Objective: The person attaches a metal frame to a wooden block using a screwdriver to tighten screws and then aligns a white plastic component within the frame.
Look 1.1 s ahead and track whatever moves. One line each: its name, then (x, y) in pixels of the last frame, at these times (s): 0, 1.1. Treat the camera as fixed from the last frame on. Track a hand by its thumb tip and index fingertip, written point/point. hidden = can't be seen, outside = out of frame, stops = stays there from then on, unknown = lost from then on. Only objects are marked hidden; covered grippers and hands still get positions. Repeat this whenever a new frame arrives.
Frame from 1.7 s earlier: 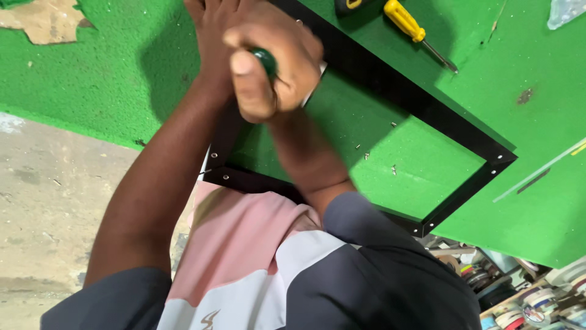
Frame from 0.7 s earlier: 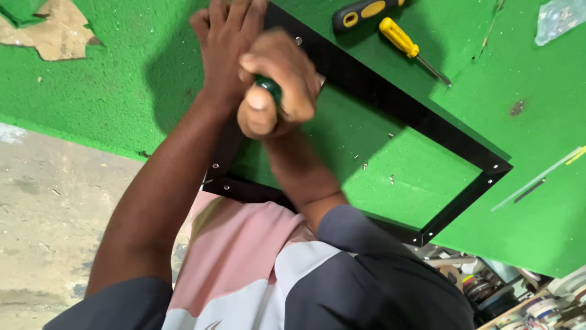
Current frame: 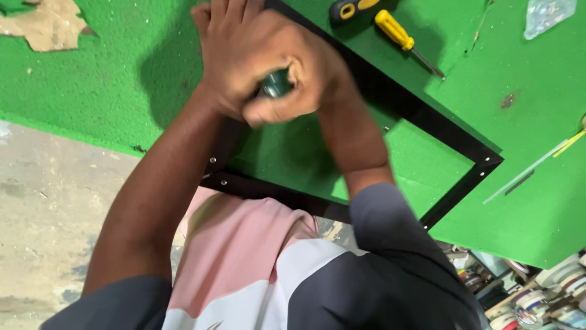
left hand: (277, 74)/(261, 11) (268, 37)/outside
right hand: (226, 74)/(239, 64) (223, 83)/(246, 80)

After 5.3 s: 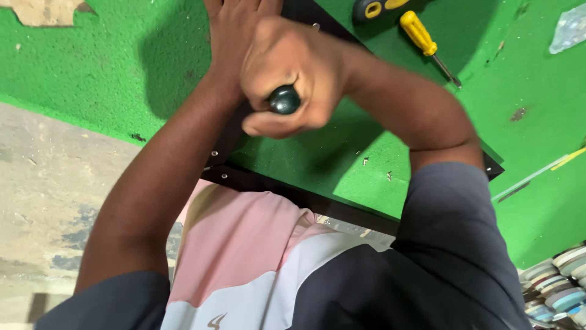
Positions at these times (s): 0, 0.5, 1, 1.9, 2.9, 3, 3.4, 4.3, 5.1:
green-handled screwdriver: (284, 99) (322, 62) (322, 121) (340, 105) (399, 99) (399, 100) (399, 98) (401, 110) (382, 115)
black rectangular metal frame: (353, 48) (353, 48) (353, 48) (353, 48) (376, 17) (374, 19) (366, 20) (365, 33) (355, 19)
left hand: (285, 27)/(277, 1) (293, 37)/(279, 20) (289, 50)/(274, 3) (292, 49)/outside (296, 34)/outside (296, 35)/outside (281, 23)/outside outside (287, 47)/outside
right hand: (255, 124)/(291, 107) (285, 33)/(301, 41) (295, 118)/(319, 116) (313, 101)/(338, 96) (369, 96)/(405, 75) (368, 96)/(405, 75) (368, 94)/(403, 74) (372, 113)/(404, 86) (471, 187)/(419, 142)

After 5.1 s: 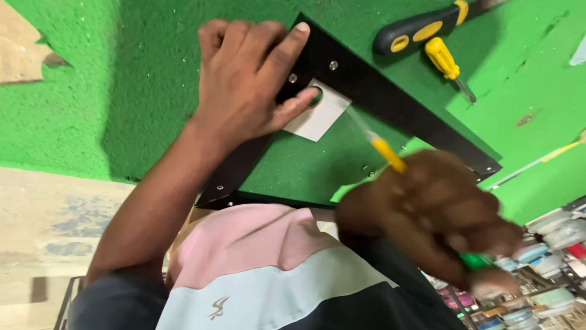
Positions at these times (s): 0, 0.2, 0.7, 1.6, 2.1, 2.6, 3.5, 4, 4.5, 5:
green-handled screwdriver: (412, 183) (354, 151) (343, 134) (376, 205) (404, 207) (419, 131) (383, 122) (376, 120) (371, 102) (378, 99)
black rectangular metal frame: (403, 113) (377, 77) stops
left hand: (304, 93)/(295, 39) (287, 93)/(286, 74) (288, 79)/(290, 75) (329, 139)/(330, 121) (303, 108)/(302, 70) (295, 99)/(296, 80) (312, 84)/(301, 6) (312, 83)/(298, 8) (311, 79)/(300, 2) (310, 79)/(299, 9)
right hand: (507, 284)/(456, 229) (446, 243)/(393, 194) (402, 232)/(359, 180) (316, 195)/(330, 192) (463, 270)/(431, 218) (521, 185)/(476, 157) (389, 191)/(386, 180) (426, 179)/(402, 145) (460, 154)/(417, 132) (403, 175)/(399, 162)

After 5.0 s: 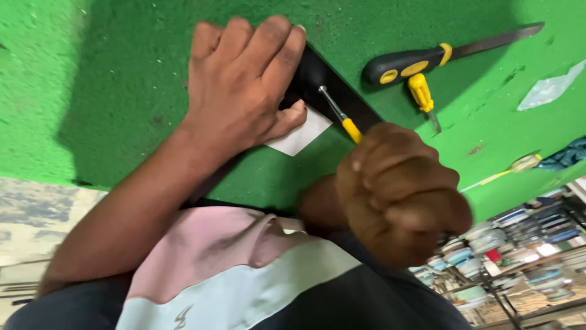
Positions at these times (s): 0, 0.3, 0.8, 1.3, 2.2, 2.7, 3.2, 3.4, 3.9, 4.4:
green-handled screwdriver: (366, 151) (353, 160) (369, 150) (374, 162) (359, 149) (375, 168) (375, 123) (372, 133) (366, 134) (348, 176)
right hand: (386, 234)/(380, 214) (393, 233)/(383, 209) (367, 231)/(373, 212) (361, 254)/(389, 219) (439, 275)/(405, 229) (323, 239)/(361, 230) (420, 220)/(396, 199) (417, 266)/(408, 211) (370, 209)/(374, 197) (372, 262)/(377, 255)

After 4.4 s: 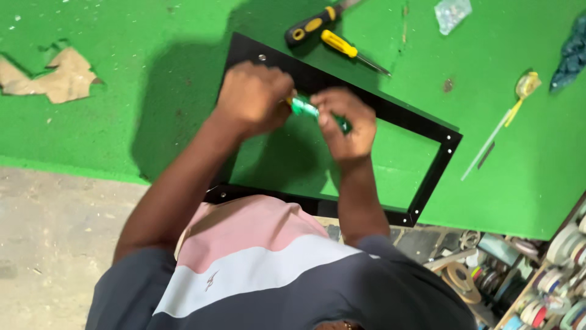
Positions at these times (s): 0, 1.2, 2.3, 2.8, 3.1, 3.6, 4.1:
green-handled screwdriver: (309, 109) (411, 31) stops
file with black and yellow handle: (331, 13) outside (304, 25) (314, 28) (319, 30) (326, 32) (326, 32)
white square block with a hole: (270, 99) (270, 99) (270, 99) (270, 99) (270, 99) (260, 97) (250, 151)
black rectangular metal frame: (353, 94) (353, 94) (353, 94) (353, 94) (353, 94) (353, 94) (363, 103)
left hand: (286, 103)/(280, 97) (265, 78)/(237, 42) (259, 92)/(248, 60) (261, 97)/(250, 63) (261, 96)/(248, 61) (242, 136)/(218, 106) (229, 218)/(211, 183)
right hand: (320, 118)/(322, 113) (315, 11)/outside (295, 20)/(293, 25) unknown

